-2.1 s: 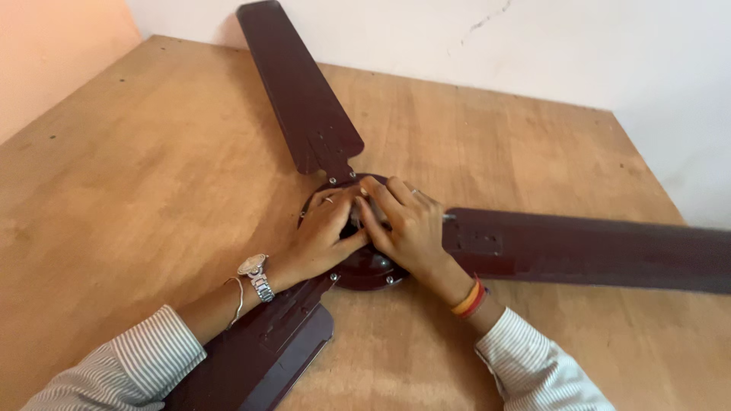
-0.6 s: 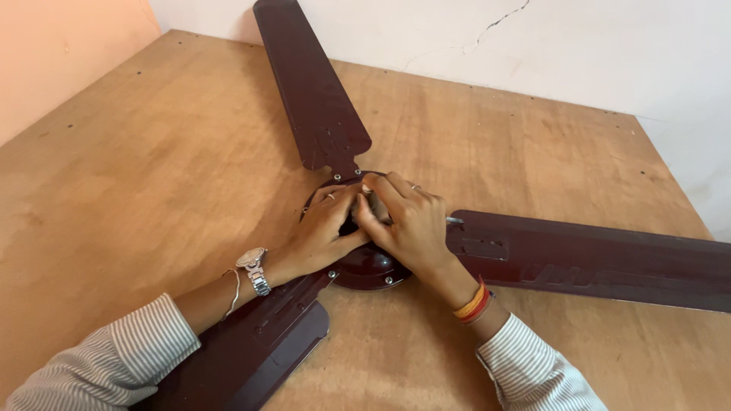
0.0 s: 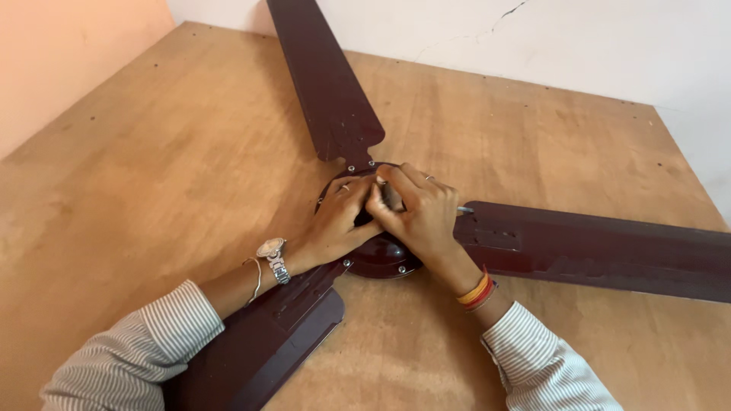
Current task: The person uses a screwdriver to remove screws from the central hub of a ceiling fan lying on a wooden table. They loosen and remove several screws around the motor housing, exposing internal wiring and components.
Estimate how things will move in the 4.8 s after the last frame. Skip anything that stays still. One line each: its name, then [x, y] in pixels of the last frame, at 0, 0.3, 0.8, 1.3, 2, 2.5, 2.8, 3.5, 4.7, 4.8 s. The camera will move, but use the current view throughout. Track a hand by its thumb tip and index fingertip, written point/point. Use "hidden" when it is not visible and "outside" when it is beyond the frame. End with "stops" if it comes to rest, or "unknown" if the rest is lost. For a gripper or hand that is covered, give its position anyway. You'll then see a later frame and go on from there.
black-handled screwdriver: [459, 209] [453, 215] [441, 227] [428, 224] [422, 228] [397, 218] [397, 218] [409, 222] [428, 226] [428, 224]
left hand: [388, 220]/[385, 182] [388, 220]/[384, 177] [390, 223]/[380, 179] [391, 224]/[384, 178] [392, 222]/[385, 176] [375, 219]/[373, 182] [388, 232]/[404, 207] [399, 249]/[417, 242] [405, 258]/[421, 244] [407, 258]/[419, 244]
right hand: [373, 185]/[381, 172] [383, 180]/[393, 165] [439, 152]/[419, 178] [440, 157]/[413, 180] [427, 158]/[401, 186] [377, 193]/[402, 205] [374, 199]/[397, 204] [376, 214]/[391, 215] [393, 235]/[408, 201] [390, 231]/[416, 195]

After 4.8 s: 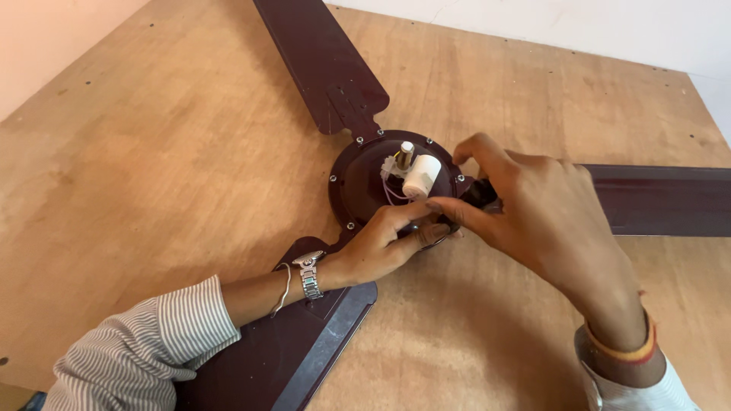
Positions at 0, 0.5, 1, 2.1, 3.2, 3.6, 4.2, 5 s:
black-handled screwdriver: [477, 195] [471, 200] [466, 203] [457, 208] [444, 233] [453, 215] [464, 211] [481, 205]
left hand: [446, 232]/[458, 218] [437, 226]/[461, 214] [434, 220]/[462, 217] [441, 231]/[455, 218] [443, 245]/[449, 237] [425, 246]/[441, 241] [426, 236]/[441, 184] [439, 238]/[448, 183]
right hand: [434, 202]/[464, 163] [447, 208]/[468, 192] [447, 209]/[476, 208] [460, 220]/[457, 191] [504, 248]/[458, 234] [497, 252]/[440, 233] [444, 228]/[450, 226] [505, 168]/[475, 212]

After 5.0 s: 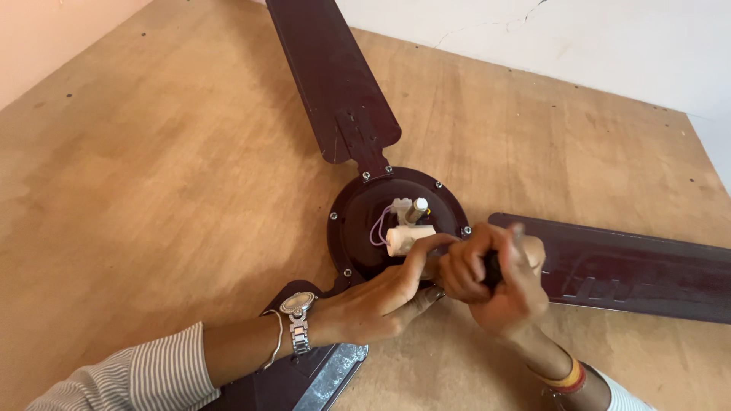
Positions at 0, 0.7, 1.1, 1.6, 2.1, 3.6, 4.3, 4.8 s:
black-handled screwdriver: [489, 269] [457, 269] [440, 269] [464, 255] [474, 277] [455, 267] [453, 267] [472, 265]
left hand: [442, 296]/[453, 237] [432, 304]/[446, 225] [433, 274]/[434, 203] [433, 280]/[457, 225] [440, 295]/[459, 278] [446, 303]/[451, 275] [448, 301]/[448, 274] [447, 299]/[460, 258]
right hand: [517, 235]/[482, 274] [476, 264]/[494, 283] [424, 236]/[416, 253] [454, 249]/[481, 255] [469, 288]/[476, 258] [448, 283]/[461, 238] [435, 302]/[442, 290] [435, 295]/[433, 286]

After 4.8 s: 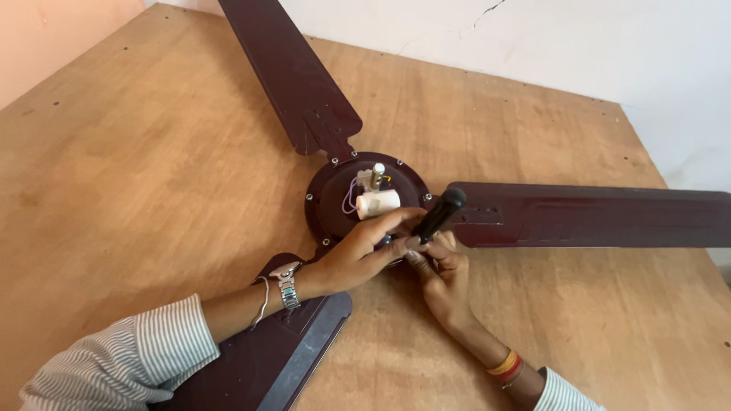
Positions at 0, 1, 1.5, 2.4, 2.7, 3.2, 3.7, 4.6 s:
black-handled screwdriver: [436, 219] [428, 222] [433, 222] [424, 223] [428, 232] [422, 233] [415, 217] [437, 227]
left hand: [415, 245]/[425, 213] [419, 248]/[422, 224] [417, 243]/[431, 221] [419, 255]/[422, 224] [421, 263]/[432, 226] [421, 265]/[422, 231] [419, 250]/[423, 231] [422, 257]/[420, 230]

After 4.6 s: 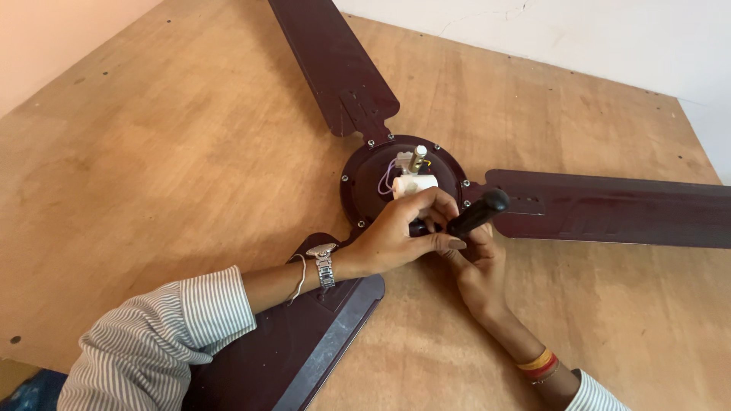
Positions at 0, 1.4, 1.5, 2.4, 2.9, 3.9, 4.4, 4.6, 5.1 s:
black-handled screwdriver: [474, 216] [471, 209] [466, 212] [471, 218] [466, 206] [453, 206] [444, 209] [439, 204] [441, 201]
left hand: [459, 245]/[458, 218] [458, 243]/[467, 197] [460, 248]/[465, 223] [455, 244]/[463, 215] [453, 238]/[462, 211] [450, 237]/[457, 215] [454, 238]/[459, 220] [453, 236]/[453, 224] [439, 257]/[446, 224]
right hand: [440, 242]/[443, 225] [441, 240]/[442, 213] [445, 243]/[441, 220] [434, 246]/[444, 224] [436, 246]/[438, 228] [437, 244]/[434, 232] [439, 242]/[432, 229] [433, 248]/[434, 232] [471, 225]/[456, 222]

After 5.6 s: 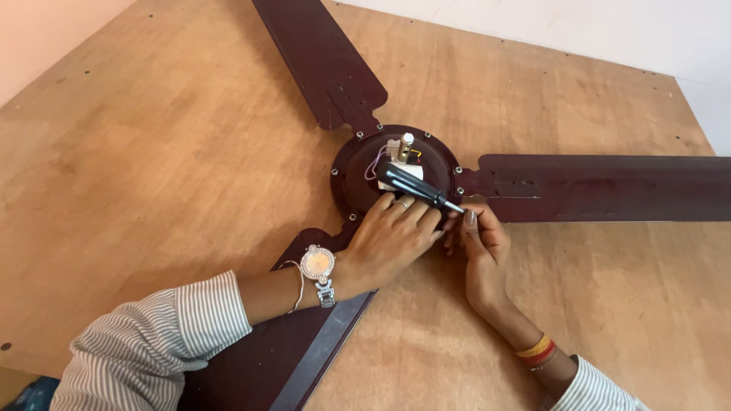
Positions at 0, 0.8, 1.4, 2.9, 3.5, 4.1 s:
black-handled screwdriver: [421, 190] [432, 196] [432, 189] [442, 181] [447, 181] [449, 178]
right hand: [468, 214]/[451, 216] [468, 214]/[456, 218] [458, 217]/[450, 218] [471, 218]/[456, 231] stops

